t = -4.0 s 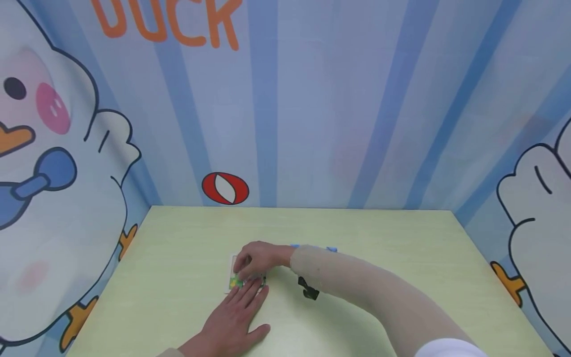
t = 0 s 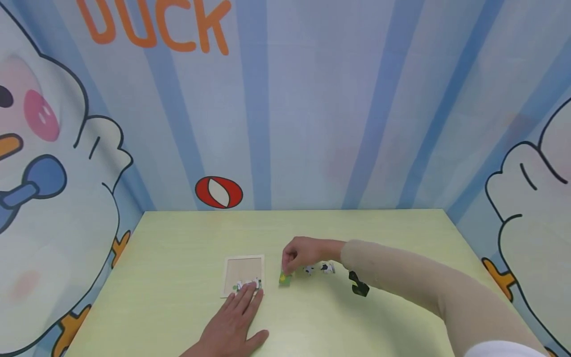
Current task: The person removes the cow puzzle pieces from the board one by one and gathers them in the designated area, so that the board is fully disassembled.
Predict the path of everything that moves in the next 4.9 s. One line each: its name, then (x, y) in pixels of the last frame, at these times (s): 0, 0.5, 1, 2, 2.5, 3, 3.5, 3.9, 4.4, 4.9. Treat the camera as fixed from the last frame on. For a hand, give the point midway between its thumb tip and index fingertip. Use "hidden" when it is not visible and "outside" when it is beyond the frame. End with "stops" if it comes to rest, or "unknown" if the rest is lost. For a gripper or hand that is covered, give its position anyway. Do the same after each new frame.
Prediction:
right hand: (285, 265) (291, 269) (292, 270) (284, 270) (259, 262) (245, 264) (243, 274) stops

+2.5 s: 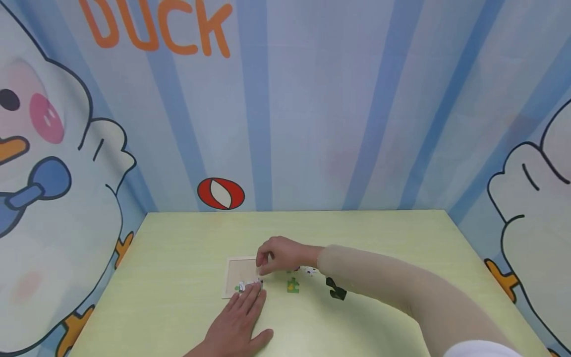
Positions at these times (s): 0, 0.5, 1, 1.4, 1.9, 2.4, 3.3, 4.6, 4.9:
green edge puzzle piece with cow legs: (244, 288) (244, 288) (244, 288) (244, 288) (244, 288) (244, 288) (244, 282) (285, 271) (295, 271)
right hand: (261, 263) (247, 265) (244, 274) (245, 276) (244, 277) (243, 275) (244, 269) (281, 260) (290, 260)

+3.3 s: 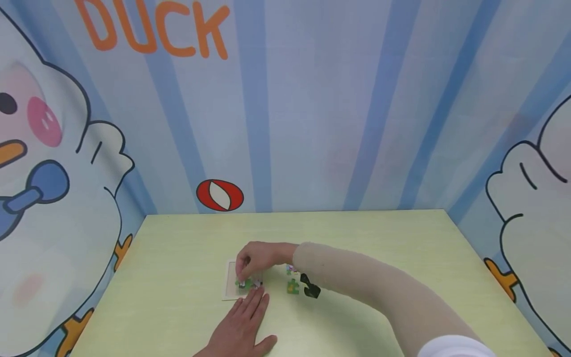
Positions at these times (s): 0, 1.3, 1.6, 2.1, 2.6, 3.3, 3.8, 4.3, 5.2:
green edge puzzle piece with cow legs: (244, 284) (285, 272) (295, 272) (306, 279) (309, 285) stops
right hand: (243, 271) (280, 261) (289, 261) (301, 267) (303, 271) (304, 273) (299, 269) (308, 278) (293, 273)

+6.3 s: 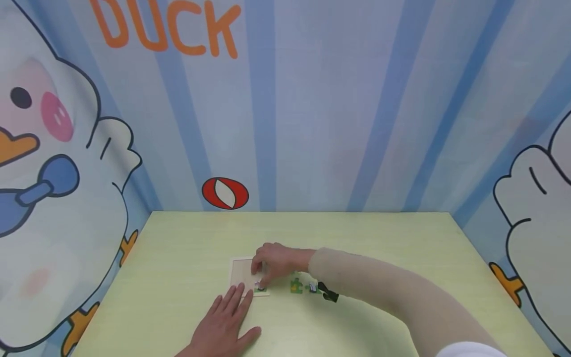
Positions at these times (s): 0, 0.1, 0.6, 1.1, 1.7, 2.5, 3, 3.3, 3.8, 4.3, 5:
corner puzzle piece with cow body and grass: (260, 287) (261, 287) (260, 287) (260, 286) (260, 286) (260, 286) (260, 286) (260, 287) (260, 286) (260, 282) (279, 270)
right hand: (258, 273) (259, 274) (260, 275) (260, 276) (258, 276) (258, 276) (257, 275) (257, 275) (258, 276) (259, 272) (276, 262)

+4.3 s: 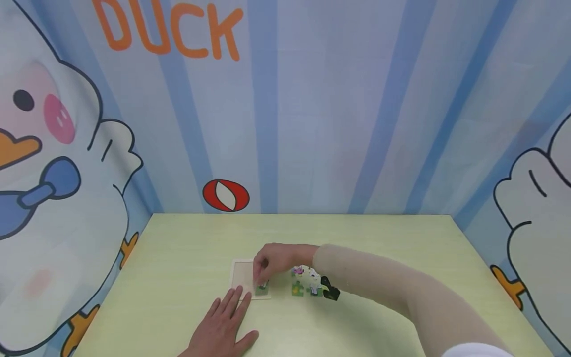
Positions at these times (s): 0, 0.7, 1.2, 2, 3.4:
corner puzzle piece with cow body and grass: (261, 285) (280, 272) (299, 269) (321, 274) hidden
right hand: (260, 274) (277, 264) (293, 261) (316, 265) unknown

